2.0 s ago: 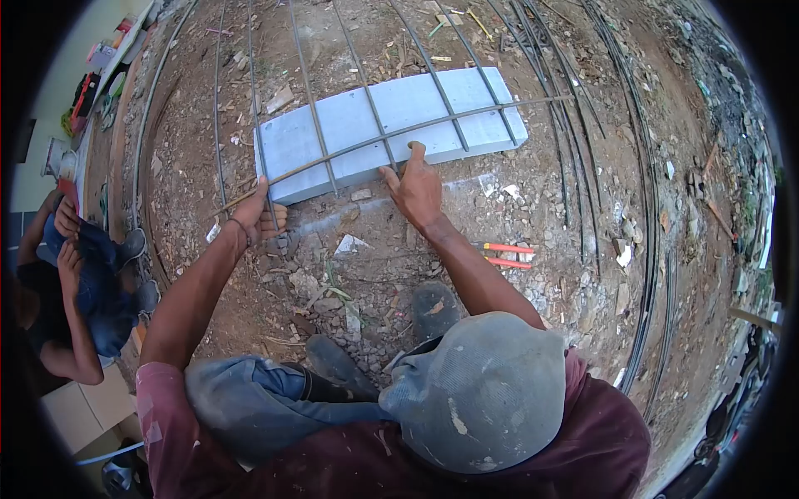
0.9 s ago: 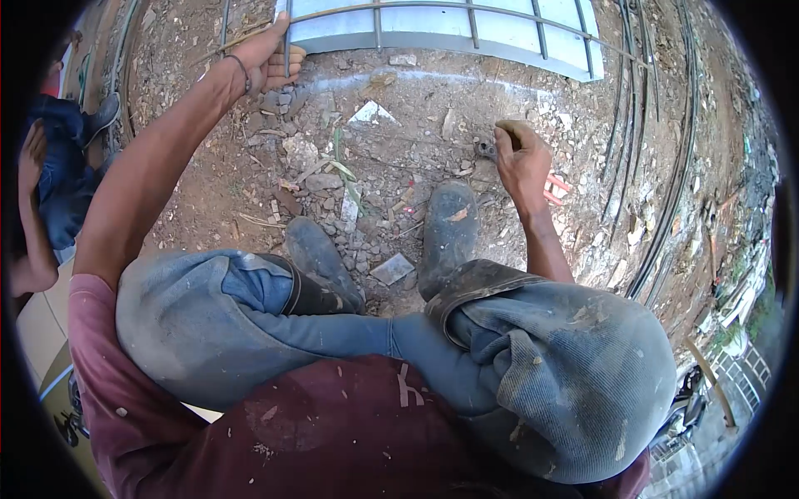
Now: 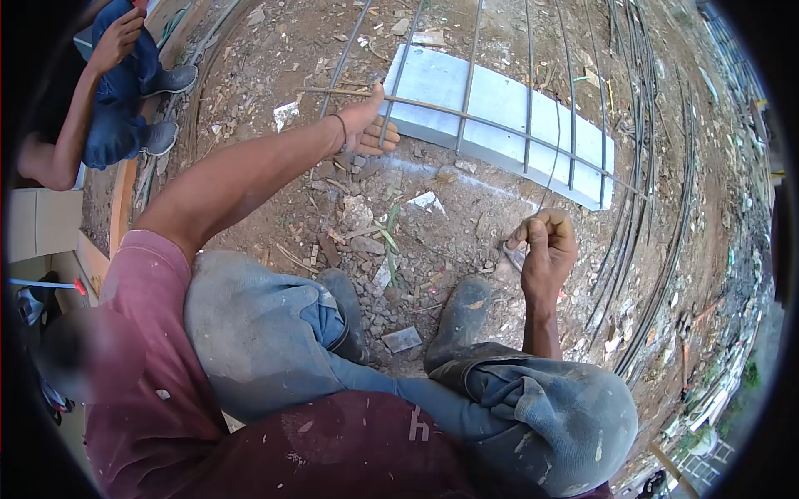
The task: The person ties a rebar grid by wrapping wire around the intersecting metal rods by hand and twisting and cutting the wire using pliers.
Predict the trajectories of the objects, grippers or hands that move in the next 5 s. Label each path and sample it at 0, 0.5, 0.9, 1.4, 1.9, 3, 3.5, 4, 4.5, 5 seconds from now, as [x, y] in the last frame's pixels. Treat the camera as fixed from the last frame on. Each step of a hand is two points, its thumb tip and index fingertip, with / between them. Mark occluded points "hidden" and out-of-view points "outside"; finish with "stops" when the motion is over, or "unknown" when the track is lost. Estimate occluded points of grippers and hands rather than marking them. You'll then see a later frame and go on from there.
thin dark tie wire: [551, 175] [559, 45] [577, 99] [616, 112] [642, 169] [590, 127] [547, 163] [550, 187] [523, 209] [496, 189]
left hand: [383, 82]/[394, 128] outside unknown
right hand: [534, 215]/[532, 220] [548, 60]/[530, 84] [587, 279]/[571, 290] [615, 213]/[586, 249] [721, 215]/[720, 187] [582, 164]/[544, 159] [533, 175]/[515, 163] [545, 192]/[536, 174] [533, 228]/[510, 186] [488, 207]/[484, 210]

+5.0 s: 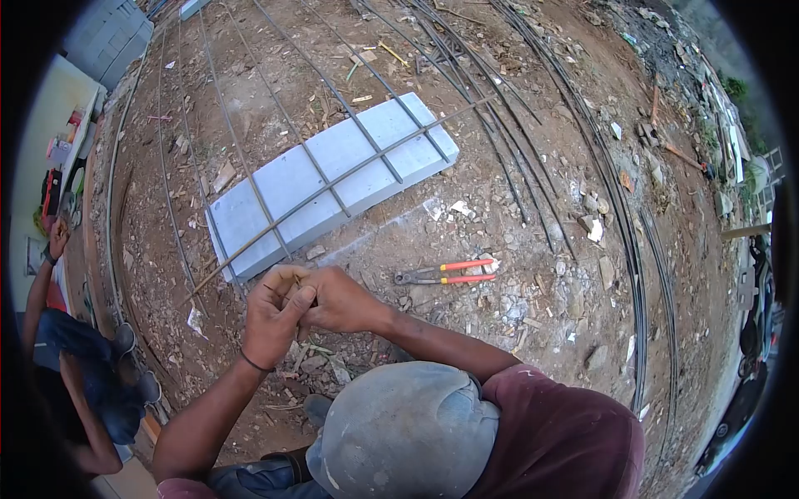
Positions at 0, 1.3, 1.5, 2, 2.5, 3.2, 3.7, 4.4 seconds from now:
thin dark tie wire: [285, 297] [249, 299] [245, 306] [210, 289] [260, 309] [269, 319] [264, 284] [273, 277]
left hand: [311, 288]/[309, 276] [208, 256]/[256, 315] [189, 260]/[266, 295] [179, 300]/[198, 304] [263, 323]/[271, 321] [247, 304]/[249, 292] [233, 304]/[228, 299] [235, 282]/[239, 280]
right hand: [297, 310]/[297, 314] [235, 274]/[239, 273] [237, 254]/[238, 259] [203, 241]/[212, 252] [230, 275]/[240, 283] [249, 312]/[244, 302] [269, 277]/[270, 279] [262, 257]/[269, 253]

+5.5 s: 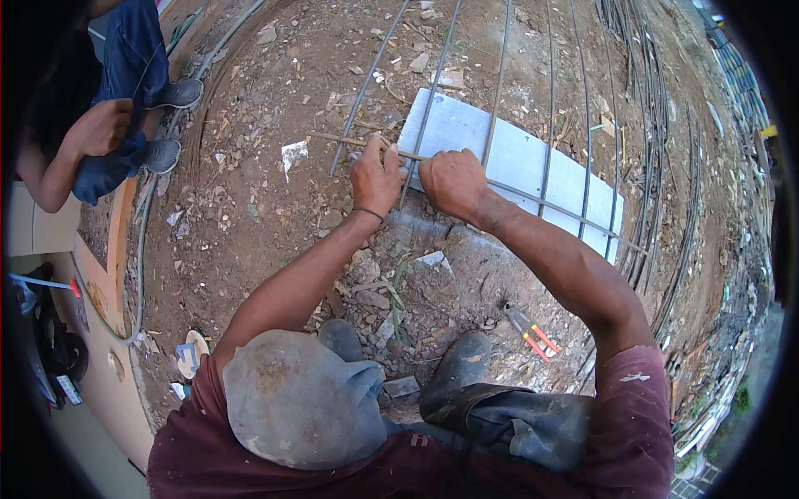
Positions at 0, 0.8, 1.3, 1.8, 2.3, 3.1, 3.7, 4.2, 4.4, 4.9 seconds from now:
thin dark tie wire: hidden [415, 161] [414, 159] [414, 162] [412, 166] [429, 169] [440, 154] [441, 162] [431, 159] [427, 158]
left hand: [395, 143]/[391, 150] [406, 155]/[405, 154] [410, 155]/[408, 155] [409, 163]/[396, 147] [411, 166]/[411, 158] [414, 148]/[418, 157] [428, 139]/[429, 151] [421, 139]/[422, 148] [420, 138]/[422, 147] [403, 130]/[422, 148]
right hand: [431, 174]/[435, 179] [434, 159]/[437, 156] [416, 154]/[425, 155] [417, 160]/[419, 155] [425, 160]/[424, 155] [454, 180]/[451, 171] [458, 172]/[456, 165] [448, 176]/[450, 171] [443, 168]/[448, 165] [434, 171]/[446, 165]

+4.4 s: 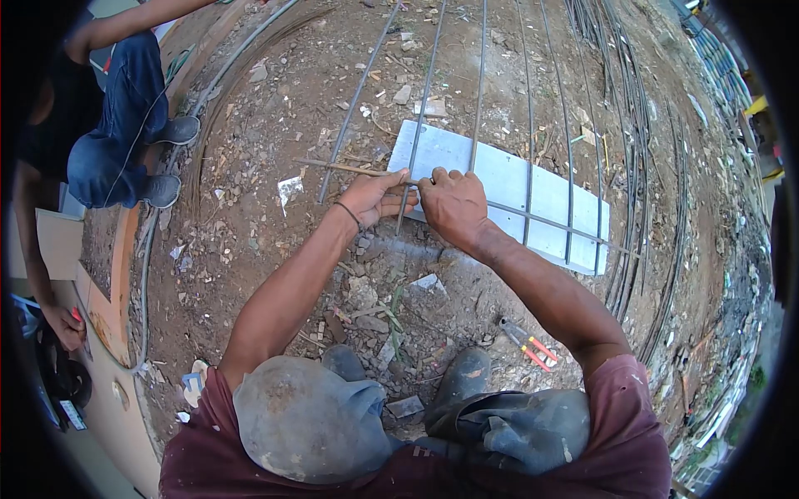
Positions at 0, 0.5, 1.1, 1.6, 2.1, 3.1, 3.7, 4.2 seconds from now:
thin dark tie wire: [417, 187] [415, 187] [404, 181] [444, 200] [447, 204] [449, 200] [443, 183] [427, 161]
short rusty rebar rod: [492, 205] [490, 204] [489, 204] [485, 203] [479, 196] [468, 187] [475, 195] [463, 196]
left hand: [405, 168]/[408, 177] [389, 162]/[408, 177] [397, 170]/[406, 184] [402, 170]/[406, 183] [403, 163]/[408, 177] [399, 157]/[410, 164] [415, 164]/[415, 171] [408, 168]/[411, 174]
right hand: [428, 195]/[433, 192] [420, 198]/[431, 191] [406, 179]/[407, 167] [433, 162]/[436, 166] [417, 172]/[411, 170] [417, 162]/[416, 160] [435, 192]/[441, 178] [409, 136]/[405, 134]

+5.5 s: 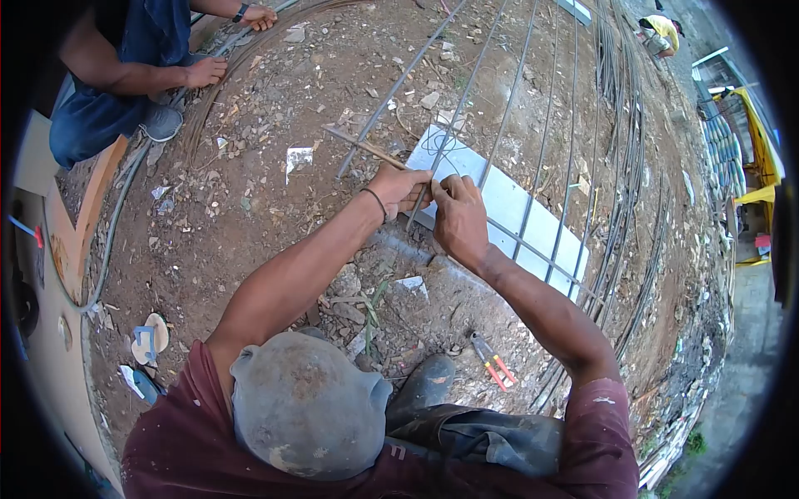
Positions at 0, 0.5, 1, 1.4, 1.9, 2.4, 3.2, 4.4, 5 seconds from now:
pliers with red and yellow handles: [491, 361] [491, 361] [491, 361] [489, 360] [513, 309] [465, 145] [473, 170] [425, 157] [471, 190]
thin dark tie wire: [439, 150] [424, 178] [469, 192] [469, 196] [469, 196] [469, 196] [469, 196] [437, 188] [464, 214]
short rusty rebar rod: [492, 222] [480, 210] [490, 225] [475, 219] [462, 217] [460, 219] [453, 214] [444, 208] [440, 205]
left hand: [429, 168]/[430, 177] [419, 154]/[427, 171] [415, 160]/[425, 175] [412, 166]/[419, 180] [409, 168]/[417, 183] [412, 170]/[419, 180] [411, 167]/[415, 182] stops
right hand: [440, 203]/[433, 184] [437, 186]/[439, 181] [479, 238]/[490, 238] [490, 377]/[504, 353] [529, 331]/[530, 319] [472, 123]/[481, 122] [492, 163]/[479, 144] [433, 140]/[441, 136] [480, 190]/[503, 189]

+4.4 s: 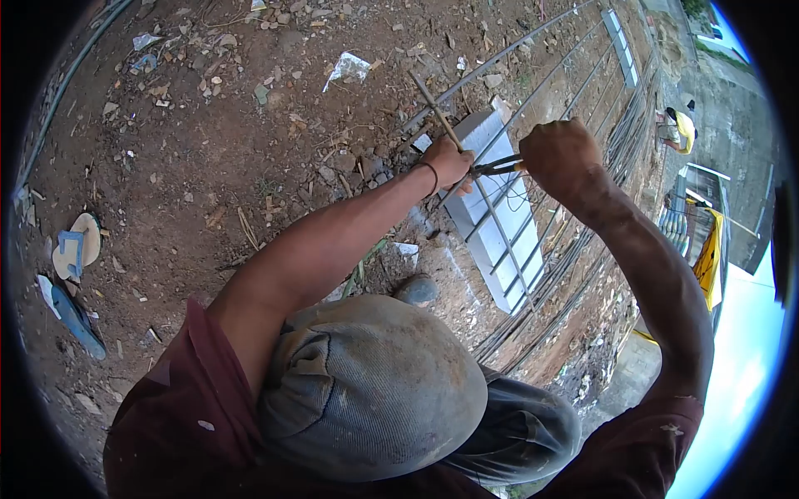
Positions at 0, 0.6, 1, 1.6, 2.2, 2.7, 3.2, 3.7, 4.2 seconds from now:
pliers with red and yellow handles: [514, 163] [519, 201] [518, 199] [522, 194] [521, 178] [512, 169] [511, 219] [537, 211] [536, 194]
thin dark tie wire: [504, 193] [495, 215] [496, 192] [499, 183] [500, 200] [490, 196] [490, 193] [500, 197] [494, 198]
left hand: [475, 150]/[467, 164] [473, 149]/[466, 162] [472, 149]/[463, 160] [479, 123]/[465, 153] [475, 124]/[460, 161] [475, 127]/[455, 154] [471, 121]/[463, 154] [475, 126]/[466, 161] [475, 131]/[461, 153]
right hand: [535, 157]/[540, 156] [530, 210]/[545, 218] [540, 222]/[542, 198] [538, 183]/[555, 212] [550, 182]/[564, 181] [534, 168]/[537, 146] [526, 222]/[517, 248] [538, 213]/[542, 226] [545, 191]/[549, 186]

